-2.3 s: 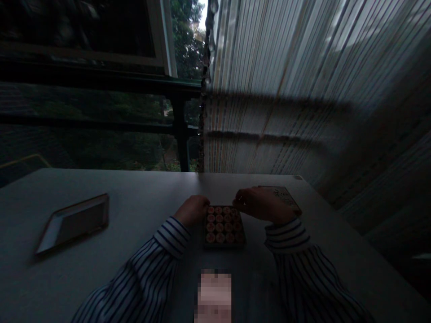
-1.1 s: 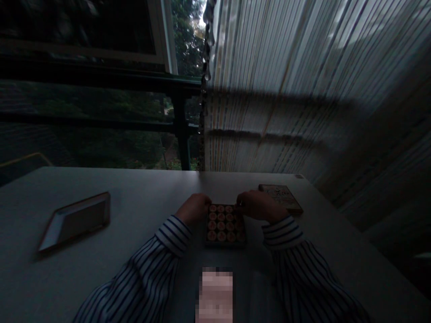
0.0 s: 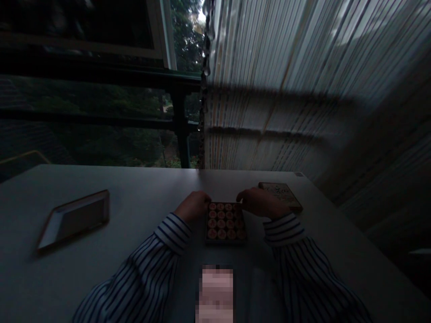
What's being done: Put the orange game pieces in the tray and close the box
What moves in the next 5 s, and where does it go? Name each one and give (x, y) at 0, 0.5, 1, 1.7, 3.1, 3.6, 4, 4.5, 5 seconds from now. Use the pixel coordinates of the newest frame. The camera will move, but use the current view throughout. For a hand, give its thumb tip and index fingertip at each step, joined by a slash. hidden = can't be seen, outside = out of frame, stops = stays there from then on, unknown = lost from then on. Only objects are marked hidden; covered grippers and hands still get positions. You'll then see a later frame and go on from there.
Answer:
left hand: (210, 203)/(212, 209) (210, 203)/(212, 208) (210, 204)/(213, 208) (210, 204)/(213, 208) (203, 203)/(206, 198) (206, 232)/(211, 224) (206, 237)/(211, 227) (206, 239)/(212, 232) (206, 239)/(211, 231)
right hand: (239, 205)/(238, 203) (241, 205)/(238, 205) (242, 205)/(237, 205) (242, 205)/(236, 204) (251, 208)/(244, 203) (250, 223)/(239, 214) (249, 223)/(237, 214) (247, 226)/(238, 218) (245, 226)/(239, 221)

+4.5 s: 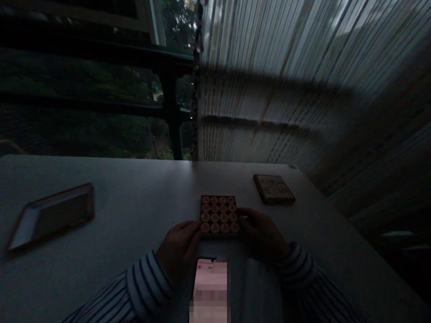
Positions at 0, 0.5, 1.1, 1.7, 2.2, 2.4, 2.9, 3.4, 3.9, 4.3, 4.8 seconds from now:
left hand: (200, 232)/(207, 225) (201, 232)/(206, 224) (201, 233)/(206, 224) (201, 234)/(206, 224) (201, 234)/(205, 224) (200, 234)/(204, 222) (201, 235)/(203, 223) (198, 234)/(202, 222) stops
right hand: (242, 219)/(233, 210) (240, 219)/(234, 214) (240, 218)/(234, 214) (239, 218)/(234, 214) (240, 218)/(234, 213) (241, 219)/(234, 211) (241, 220)/(231, 209) (238, 221)/(230, 208) (238, 221)/(228, 210) (237, 223)/(227, 210) (238, 240)/(230, 218)

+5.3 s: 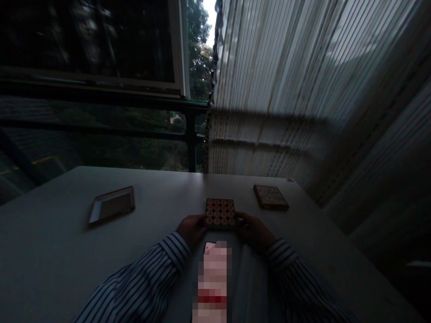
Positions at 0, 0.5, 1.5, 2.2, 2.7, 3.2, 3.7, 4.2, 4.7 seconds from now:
shallow square cardboard box lid: (112, 205) (112, 205) (112, 205) (112, 204) (114, 203) (114, 203) (119, 200) (124, 197) (142, 191)
left hand: (205, 228)/(208, 217) (196, 220)/(194, 214) (117, 224)/(118, 219) (92, 215)/(91, 210) (97, 217)/(97, 210) (99, 218)/(100, 211) (103, 217)/(103, 210) (104, 216)/(105, 208) (123, 210)/(123, 201)
right hand: (238, 229)/(232, 215) (244, 215)/(242, 207) (181, 210)/(180, 209) (146, 213)/(142, 205) (124, 212)/(128, 199) (122, 212)/(121, 208) (128, 206)/(129, 205) (137, 204)/(138, 202) (156, 199)/(154, 197)

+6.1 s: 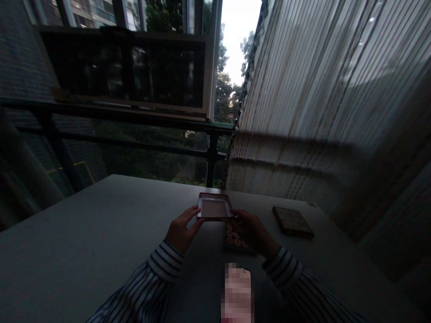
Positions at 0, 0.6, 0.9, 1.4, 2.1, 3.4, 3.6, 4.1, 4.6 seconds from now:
shallow square cardboard box lid: (215, 206) (229, 207) (233, 206) (237, 213) (237, 216) stops
left hand: (202, 219)/(202, 210) (217, 218)/(216, 208) (221, 217)/(221, 207) (220, 224)/(224, 215) (221, 231)/(221, 216) (213, 225)/(211, 211) (213, 224)/(210, 211) (213, 223)/(212, 214) (214, 223)/(214, 217)
right hand: (233, 221)/(228, 212) (248, 224)/(243, 211) (252, 223)/(247, 210) (258, 229)/(252, 216) (259, 231)/(254, 219) (258, 232)/(255, 218) (258, 230)/(254, 217) (260, 230)/(257, 214) (260, 229)/(259, 214)

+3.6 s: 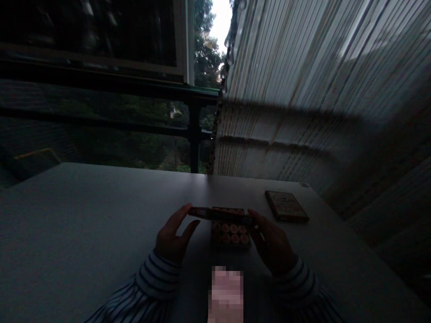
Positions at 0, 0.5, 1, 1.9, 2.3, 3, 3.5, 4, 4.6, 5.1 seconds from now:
left hand: (194, 222)/(190, 206) (194, 221)/(193, 209) (195, 221)/(195, 213) (197, 221)/(194, 213) (200, 221)/(197, 215) (198, 220)/(198, 215) (196, 219)/(193, 211) (199, 221)/(197, 213) (195, 218)/(193, 211) (193, 215)/(191, 213)
right hand: (251, 227)/(247, 211) (254, 226)/(251, 208) (254, 225)/(253, 206) (246, 229)/(244, 209) (244, 231)/(239, 214) (244, 231)/(239, 216) (244, 234)/(238, 218) (246, 234)/(241, 218) (247, 229)/(242, 214) (246, 228)/(241, 212)

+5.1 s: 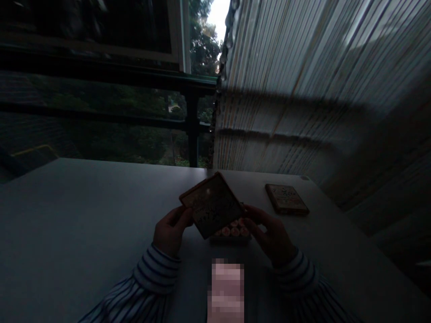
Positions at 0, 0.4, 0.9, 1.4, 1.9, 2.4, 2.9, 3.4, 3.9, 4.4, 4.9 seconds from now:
shallow square cardboard box lid: (211, 205) (214, 207) (217, 206) (219, 205) (221, 206) (221, 208) (224, 207) (220, 203) (223, 206) (225, 208) (226, 208)
left hand: (192, 209)/(190, 207) (195, 211)/(194, 208) (199, 215)/(198, 212) (202, 217)/(198, 209) (196, 215)/(190, 202) (196, 217)/(195, 206) (197, 217)/(196, 208) (194, 213)/(192, 206) (199, 215)/(196, 209) (204, 220)/(202, 214) (202, 218)/(200, 212)
right hand: (246, 221)/(241, 205) (246, 220)/(241, 206) (248, 218)/(245, 206) (250, 216)/(248, 204) (251, 215)/(250, 202) (253, 217)/(251, 202) (253, 216)/(253, 199) (250, 218)/(250, 199) stops

